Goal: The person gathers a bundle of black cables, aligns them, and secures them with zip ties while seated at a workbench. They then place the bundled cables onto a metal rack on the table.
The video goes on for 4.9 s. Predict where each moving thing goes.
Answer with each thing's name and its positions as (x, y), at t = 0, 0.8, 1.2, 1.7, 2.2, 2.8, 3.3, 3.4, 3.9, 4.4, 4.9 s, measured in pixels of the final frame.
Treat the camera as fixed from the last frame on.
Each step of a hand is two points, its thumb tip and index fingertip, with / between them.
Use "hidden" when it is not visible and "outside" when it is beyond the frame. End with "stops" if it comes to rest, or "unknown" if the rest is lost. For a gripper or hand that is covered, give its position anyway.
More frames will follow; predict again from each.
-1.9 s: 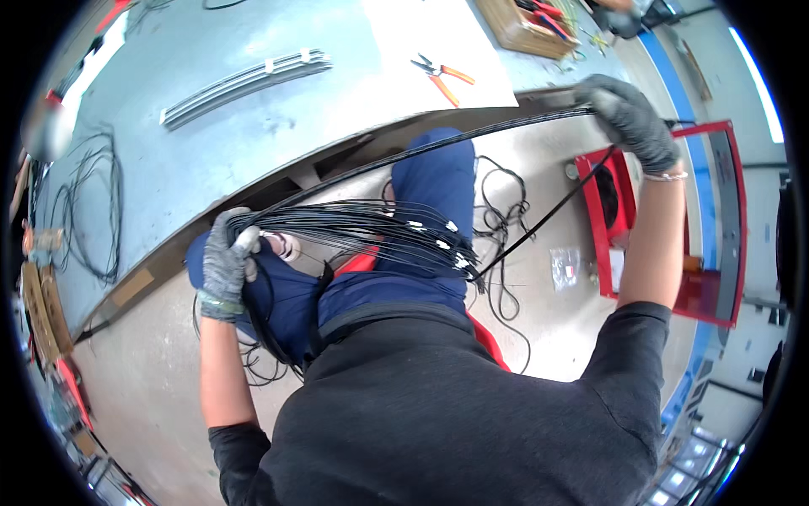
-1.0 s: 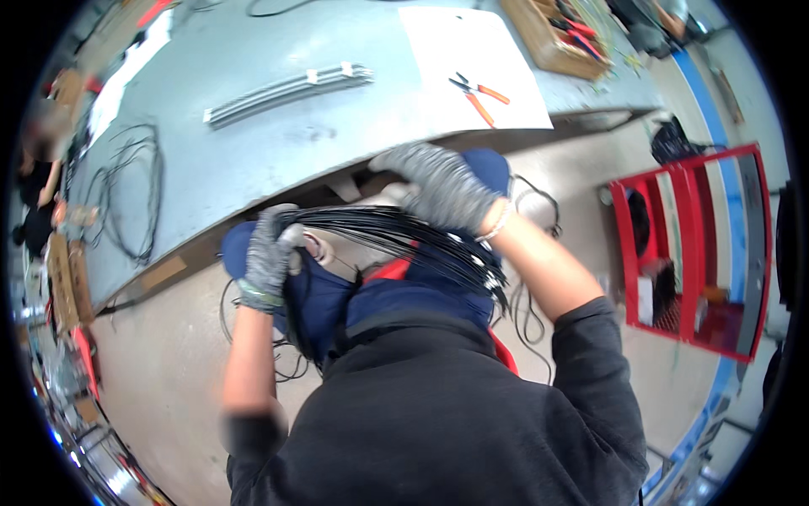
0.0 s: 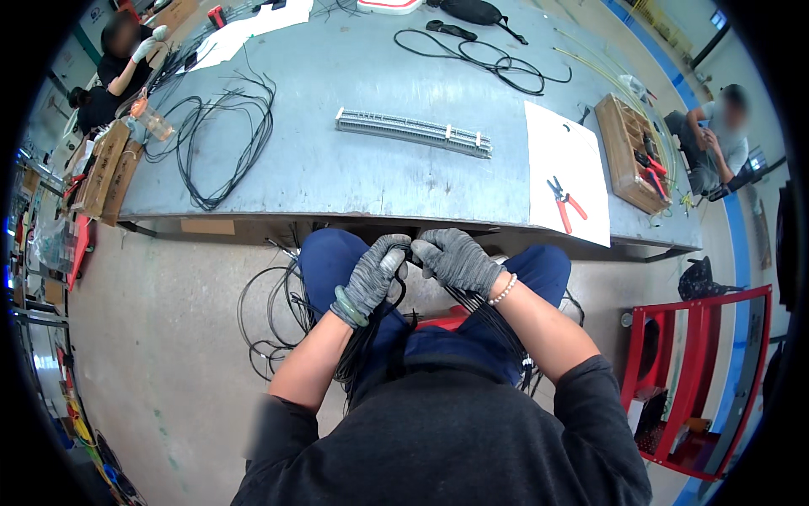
bundle of black cables: (412, 253) (437, 272) (436, 276) (435, 277) (441, 284) (424, 266) (427, 267) (428, 268) (427, 255) stops
black spiral cable wrap: hidden hidden hidden hidden (492, 226) hidden hidden hidden hidden (428, 321) (431, 322)
left hand: (399, 250)/(408, 242) (417, 262)/(413, 240) (415, 271)/(414, 248) (418, 267)/(412, 244) (419, 268)/(416, 253) (418, 270)/(402, 232) (423, 278)/(423, 259) (426, 276)/(422, 258) (429, 263)/(424, 266) (426, 252)/(426, 256) (426, 256)/(426, 257)
right hand: (414, 243)/(421, 260) (401, 260)/(418, 256) (411, 262)/(413, 252) (408, 263)/(422, 257) (417, 256)/(409, 246) (421, 244)/(414, 239) (425, 258)/(422, 259) (426, 265)/(429, 267) (447, 271)/(445, 257) (441, 302)/(436, 287) (421, 264)/(413, 277)

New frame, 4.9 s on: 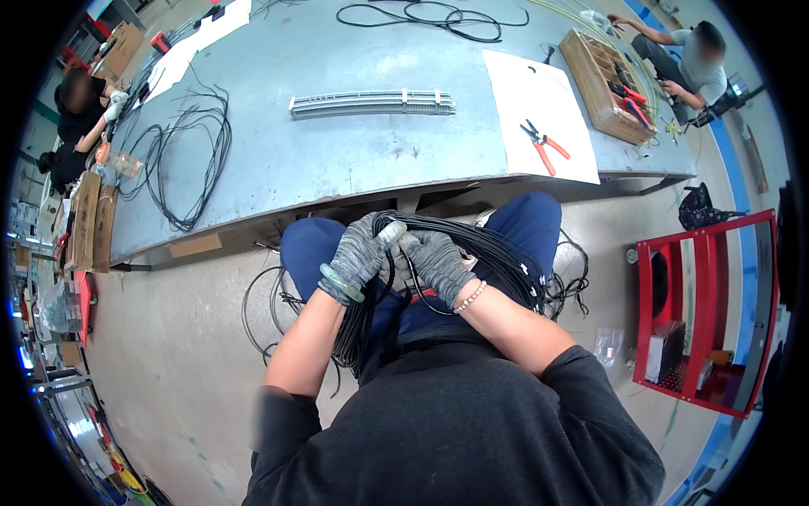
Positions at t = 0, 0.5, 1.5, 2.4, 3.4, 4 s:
bundle of black cables: (407, 221) (411, 214) (419, 212) (412, 210) (400, 203) (396, 206)
black spiral cable wrap: (421, 293) (430, 299) (425, 290) (437, 287) hidden (462, 258)
left hand: (400, 226)/(402, 227) (396, 214)/(394, 222) (402, 210)/(398, 212) (400, 203)/(399, 212) stops
right hand: (399, 236)/(394, 251) (399, 236)/(390, 239) (397, 225)/(392, 230) (404, 224)/(396, 241) (408, 220)/(410, 217) (423, 219)/(423, 211)

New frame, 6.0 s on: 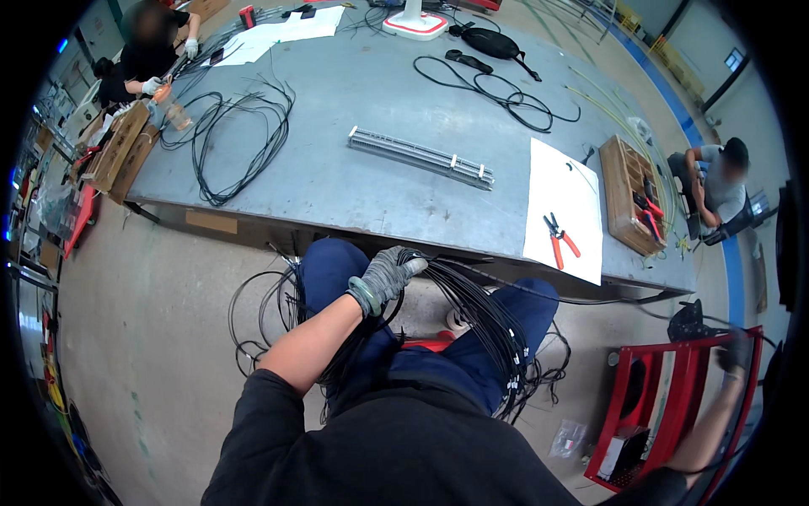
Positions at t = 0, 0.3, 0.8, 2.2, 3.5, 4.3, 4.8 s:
bundle of black cables: (432, 266) (423, 270) (423, 270) (417, 274) (407, 277) stops
black spiral cable wrap: (619, 301) (605, 296) (580, 289) hidden hidden hidden hidden
left hand: (425, 262)/(422, 263) (420, 269)/(414, 268) (419, 276)/(412, 268) (422, 277)/(414, 274) (423, 293)/(419, 291) (410, 302)/(426, 301) (417, 303)/(429, 296)
right hand: (728, 329)/(722, 332) (450, 279)/(453, 252) (426, 263)/(444, 285) (426, 263)/(428, 265) (419, 276)/(420, 276) (420, 268)/(429, 283) (418, 268)/(424, 282)

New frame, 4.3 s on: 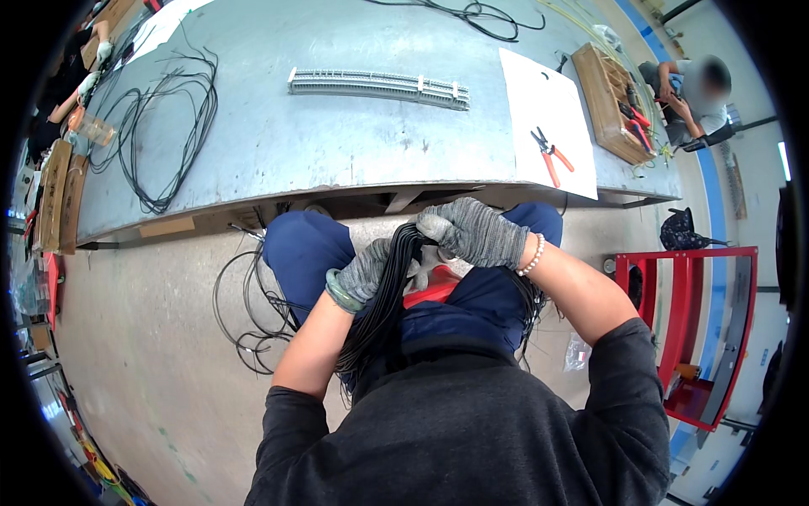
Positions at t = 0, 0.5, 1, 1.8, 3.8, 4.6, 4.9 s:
bundle of black cables: (406, 238) (406, 239) (408, 240) (402, 241) (402, 197) (394, 204) (393, 212)
left hand: (415, 269)/(431, 260) (419, 263)/(430, 249) (422, 263)/(430, 250) (392, 242)/(400, 227) (234, 477)/(230, 477) (403, 225)/(415, 255) (382, 228)/(384, 218)
right hand: (418, 225)/(429, 237) (417, 226)/(423, 238) (419, 219)/(424, 233) (416, 231)/(414, 231) (422, 204)/(421, 180) (408, 221)/(404, 194) (409, 220)/(409, 194)

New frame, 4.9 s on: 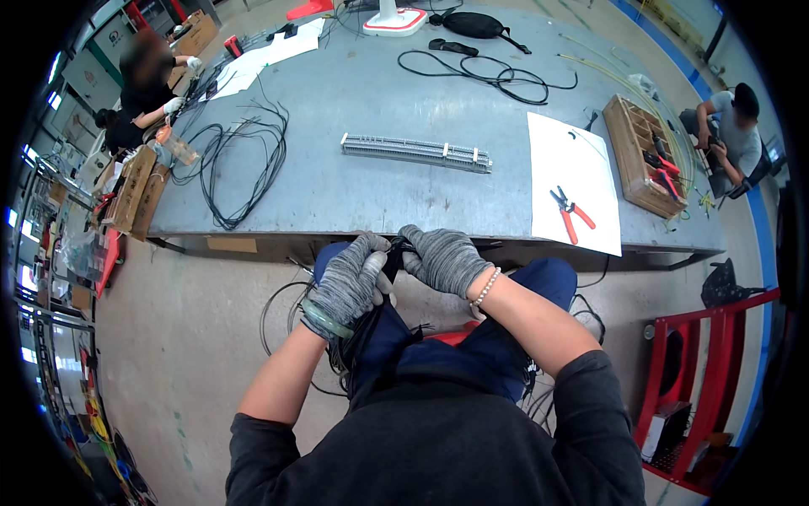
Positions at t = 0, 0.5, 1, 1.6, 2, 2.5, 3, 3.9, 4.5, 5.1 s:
left hand: (379, 258)/(385, 253) (393, 246)/(387, 233) (390, 250)/(376, 249) (399, 268)/(378, 269) (395, 267)/(391, 248) (396, 273)/(394, 252) (396, 264)/(384, 238) (408, 281)/(419, 265) (396, 266)/(403, 258) (385, 254)/(386, 249)
right hand: (407, 258)/(413, 238) (406, 260)/(411, 240) (403, 260)/(408, 243) (402, 263)/(406, 246) (404, 266)/(405, 248) (402, 264)/(401, 246) (401, 265)/(396, 243) (408, 266)/(400, 244) (408, 268)/(399, 249) (407, 266)/(408, 245)

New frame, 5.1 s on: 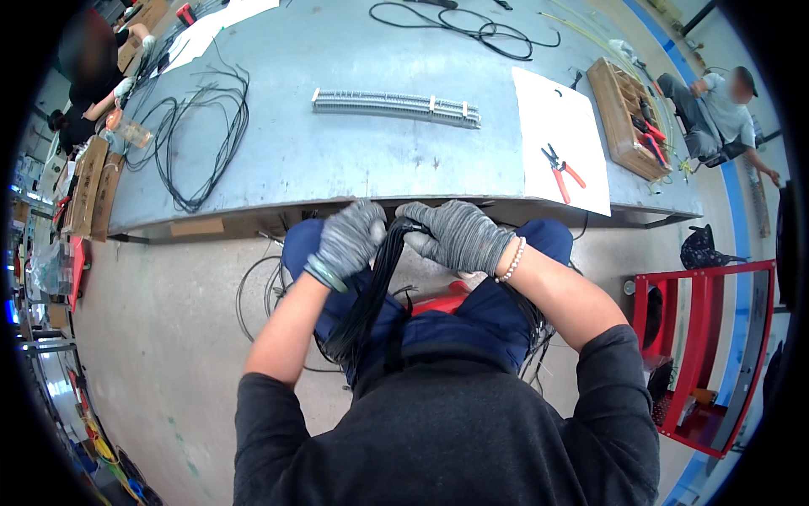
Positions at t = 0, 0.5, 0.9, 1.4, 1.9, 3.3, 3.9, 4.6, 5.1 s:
bundle of black cables: (397, 231) (395, 211) (403, 214) (408, 203) (416, 182) (402, 194) (400, 203) (401, 216) (399, 220)
black spiral cable wrap: hidden hidden hidden (369, 287) (294, 382) (401, 288) (407, 280) (414, 285) (419, 278)
left hand: (381, 222)/(380, 216) (379, 214)/(380, 225) (410, 258)/(406, 243) (341, 338)/(338, 320) (184, 496)/(183, 495) (406, 209)/(406, 201) (409, 216)/(404, 206) (385, 245)/(410, 238) (418, 237)/(423, 236)
right hand: (411, 236)/(409, 211) (403, 217)/(414, 205) (413, 221)/(399, 209) (410, 218)/(403, 200) (420, 196)/(414, 177) (405, 230)/(410, 192) (416, 248)/(409, 196) (409, 229)/(411, 209) (409, 224)/(414, 211)

